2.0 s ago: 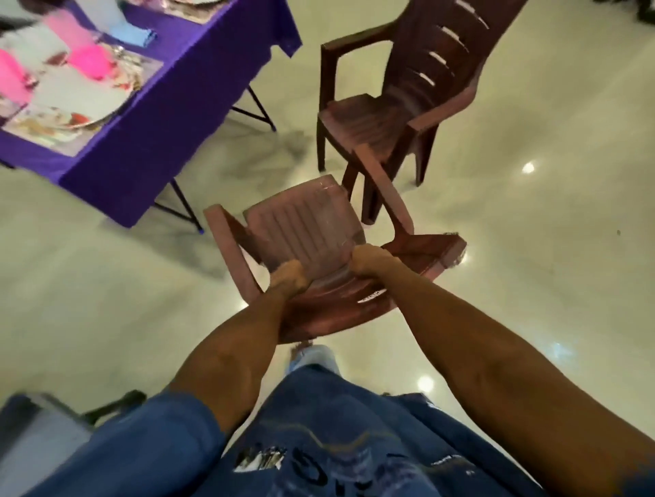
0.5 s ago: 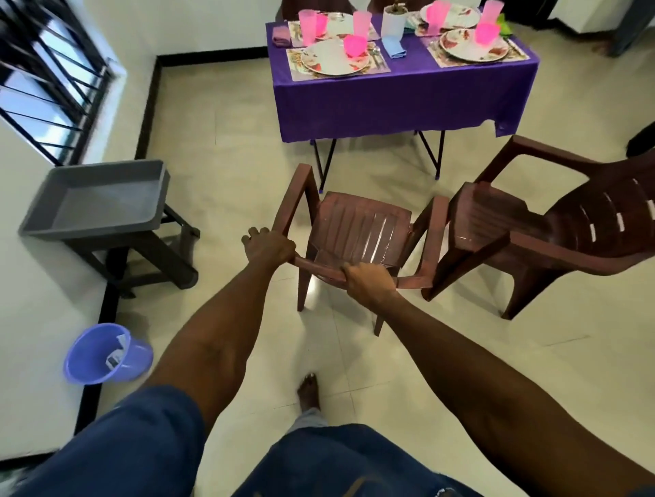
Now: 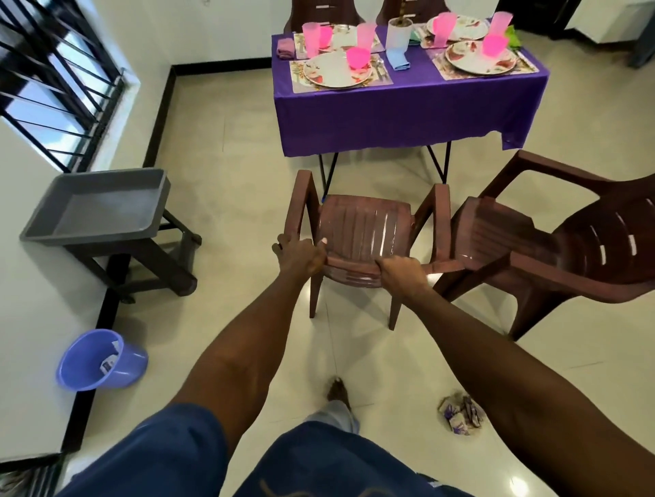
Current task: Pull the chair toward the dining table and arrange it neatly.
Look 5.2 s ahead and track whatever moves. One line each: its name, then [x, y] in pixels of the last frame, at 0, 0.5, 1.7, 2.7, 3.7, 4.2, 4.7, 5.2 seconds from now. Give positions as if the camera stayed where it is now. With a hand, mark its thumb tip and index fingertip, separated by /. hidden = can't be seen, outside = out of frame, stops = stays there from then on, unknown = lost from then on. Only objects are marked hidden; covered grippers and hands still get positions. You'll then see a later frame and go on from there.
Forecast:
brown plastic armchair: [363, 242] [368, 213] [372, 208] [375, 204] [377, 210] stops
brown plastic armchair: [548, 249] [548, 249] [548, 249] [548, 249] [572, 244] [560, 243] [572, 240] [608, 232]
left hand: [320, 241]/[307, 256] [381, 209]/[362, 222] [396, 213]/[390, 208] [414, 232]/[408, 202] outside outside outside outside
right hand: [383, 264]/[381, 265] [425, 214]/[419, 216] [450, 203]/[445, 202] [458, 219]/[464, 188] outside outside outside outside

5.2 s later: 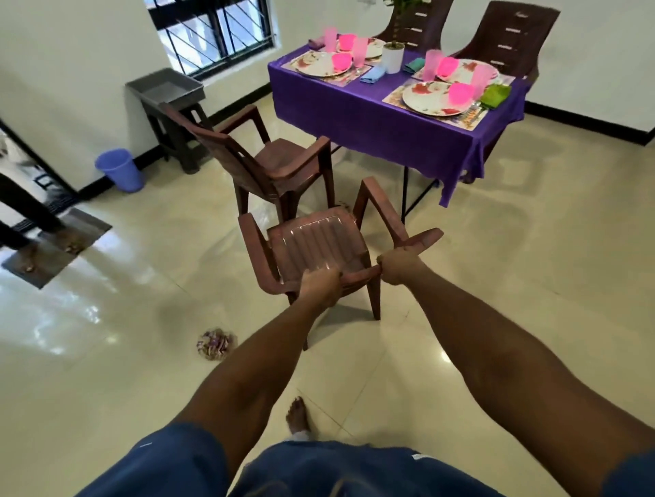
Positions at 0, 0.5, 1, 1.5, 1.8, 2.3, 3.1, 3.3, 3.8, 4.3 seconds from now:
brown plastic armchair: [327, 254] [344, 262] [353, 252] [342, 229] [347, 216] [352, 193] [346, 192] [343, 191] [418, 242] [418, 242]
left hand: [340, 285]/[341, 280] [310, 293]/[316, 284] [290, 255]/[293, 252] [275, 221]/[282, 217] [287, 206]/[292, 205] [295, 183]/[306, 177] [297, 189]/[306, 163] [288, 191]/[300, 161] [227, 217]/[238, 203] [147, 282]/[157, 273]
right hand: [386, 275]/[383, 272] [354, 296]/[362, 296] [353, 279]/[354, 279] [334, 250]/[334, 249] [344, 233]/[346, 233] [343, 201]/[344, 204] [330, 208]/[346, 191] [320, 208]/[342, 187] [263, 226]/[275, 207] [200, 281]/[205, 273]

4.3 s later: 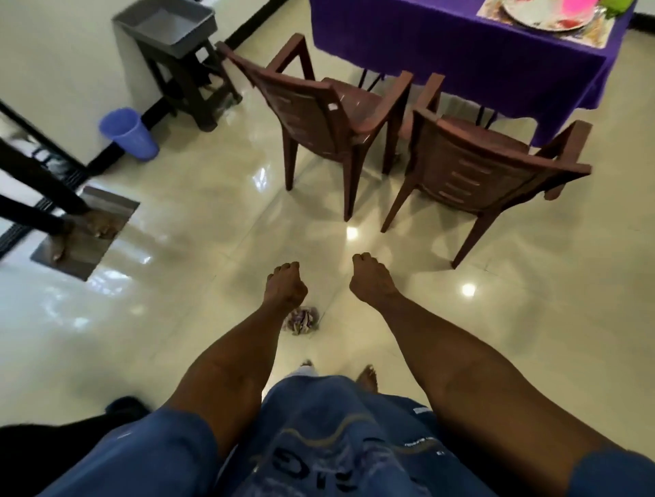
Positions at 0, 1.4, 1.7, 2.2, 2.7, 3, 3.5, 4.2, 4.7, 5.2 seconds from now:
crumpled paper with purple print: [301, 320] [303, 318] [306, 318] [298, 293] [265, 237] [227, 197] [187, 135] [131, 104] [124, 126] [132, 132]
left hand: [294, 283]/[295, 270] [265, 325]/[266, 320] [267, 324]/[268, 320] [251, 291]/[251, 290] [205, 228]/[206, 230] [154, 177]/[158, 180] [112, 99]/[117, 103] [49, 63]/[53, 68] [39, 58]/[44, 63] [41, 41]/[45, 45]
right hand: [362, 277]/[359, 266] [272, 322]/[293, 304] [289, 324]/[293, 312] [274, 280]/[278, 274] [228, 208]/[235, 197] [183, 153]/[185, 146] [130, 76]/[149, 80] [62, 35]/[57, 28] [56, 46]/[82, 50] [60, 39]/[67, 38]

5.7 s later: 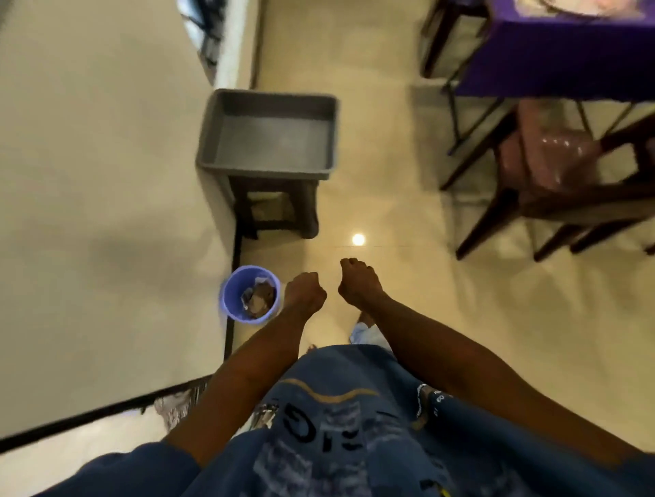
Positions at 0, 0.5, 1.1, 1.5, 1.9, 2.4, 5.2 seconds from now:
left hand: [314, 286]/[311, 282] [434, 331]/[432, 328] [588, 348]/[580, 343] outside outside outside [537, 223]/[521, 211]
right hand: [346, 283]/[346, 270] [482, 347]/[481, 332] outside/[650, 381] outside outside outside unknown

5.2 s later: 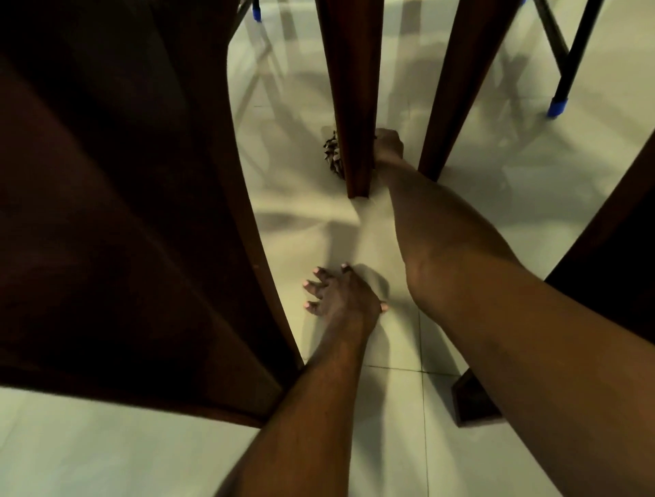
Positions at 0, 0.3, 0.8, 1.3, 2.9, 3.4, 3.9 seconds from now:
crumpled brown paper: hidden hidden [417, 146] [398, 296] hidden hidden hidden
left hand: [381, 305]/[341, 261] [372, 302]/[343, 263] [379, 351]/[355, 309] outside unknown

